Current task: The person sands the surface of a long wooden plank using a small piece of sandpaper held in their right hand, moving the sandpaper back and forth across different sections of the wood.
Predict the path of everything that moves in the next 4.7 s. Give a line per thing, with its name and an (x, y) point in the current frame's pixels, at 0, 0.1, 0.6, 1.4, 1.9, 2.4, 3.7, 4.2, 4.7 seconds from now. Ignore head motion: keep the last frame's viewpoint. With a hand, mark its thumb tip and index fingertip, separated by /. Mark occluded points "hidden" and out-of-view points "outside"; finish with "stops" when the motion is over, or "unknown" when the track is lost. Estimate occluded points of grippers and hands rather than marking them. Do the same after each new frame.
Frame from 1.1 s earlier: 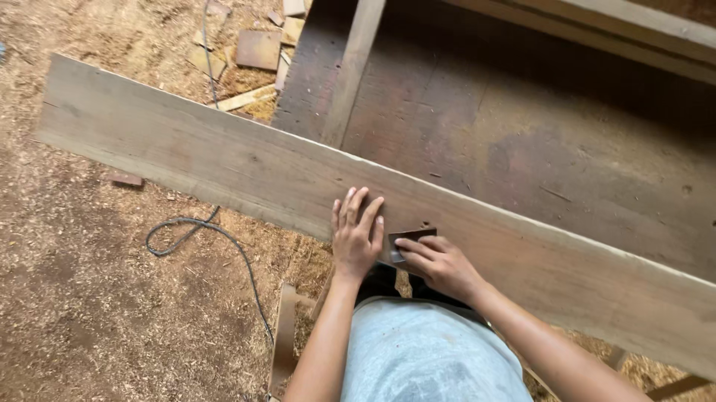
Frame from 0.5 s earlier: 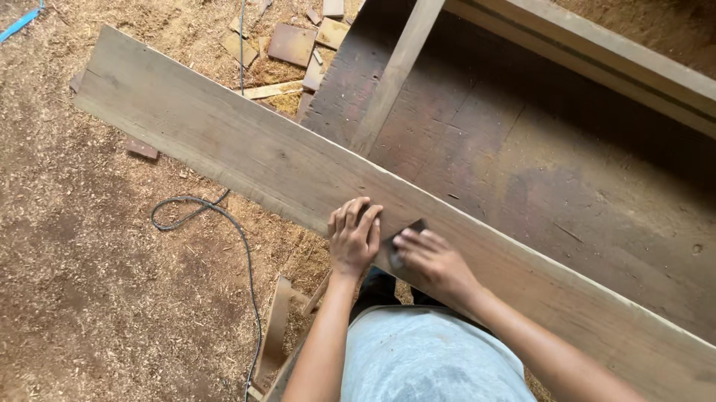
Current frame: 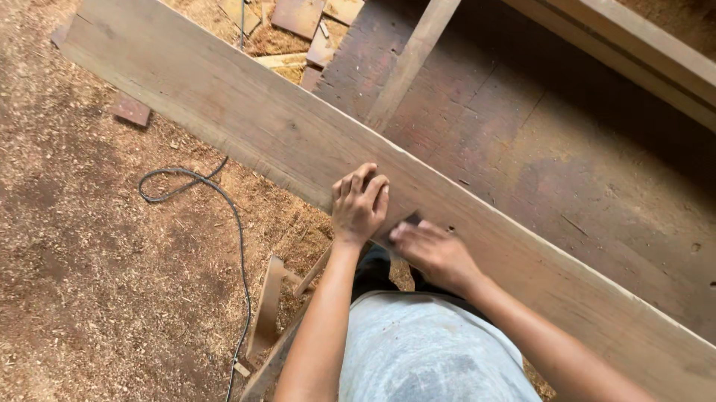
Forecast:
small dark piece of sandpaper: (405, 231) (428, 201) (417, 225) (465, 229) (439, 257) (483, 230) (501, 230) (462, 257) (519, 245)
left hand: (385, 188)/(383, 180) (385, 188)/(383, 180) (397, 208)/(395, 193) (401, 214)/(402, 204) (400, 217)/(400, 207) (399, 217)/(400, 208) (442, 220)/(450, 199) (441, 220)/(450, 199) (442, 226)/(449, 206)
right hand: (409, 252)/(393, 241) (427, 225)/(418, 214) (417, 254)/(414, 241) (459, 256)/(448, 241) (448, 278)/(435, 268) (466, 252)/(466, 241) (490, 250)/(485, 239) (465, 276)/(459, 262) (503, 266)/(499, 254)

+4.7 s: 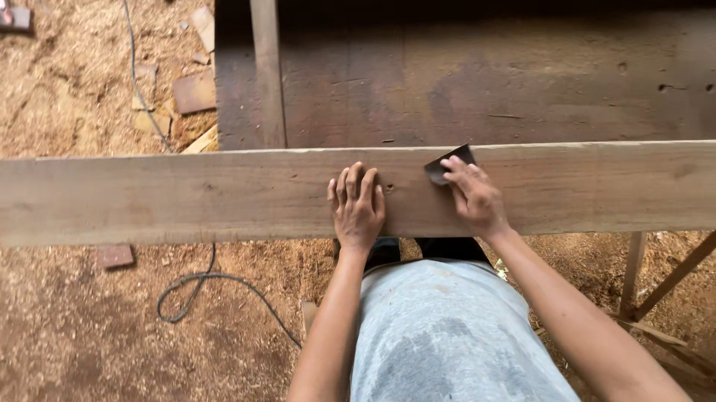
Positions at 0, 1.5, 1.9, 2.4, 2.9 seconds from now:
small dark piece of sandpaper: (450, 165) (474, 177) (459, 200) (501, 167) (462, 198)
left hand: (380, 190)/(374, 170) (408, 204)/(411, 178) (426, 201)/(432, 176) (431, 198)/(435, 175) (433, 195)/(437, 170)
right hand: (450, 191)/(439, 183) (473, 200)/(464, 195) (466, 207)/(455, 205) (500, 186)/(495, 178) (465, 218)/(458, 208)

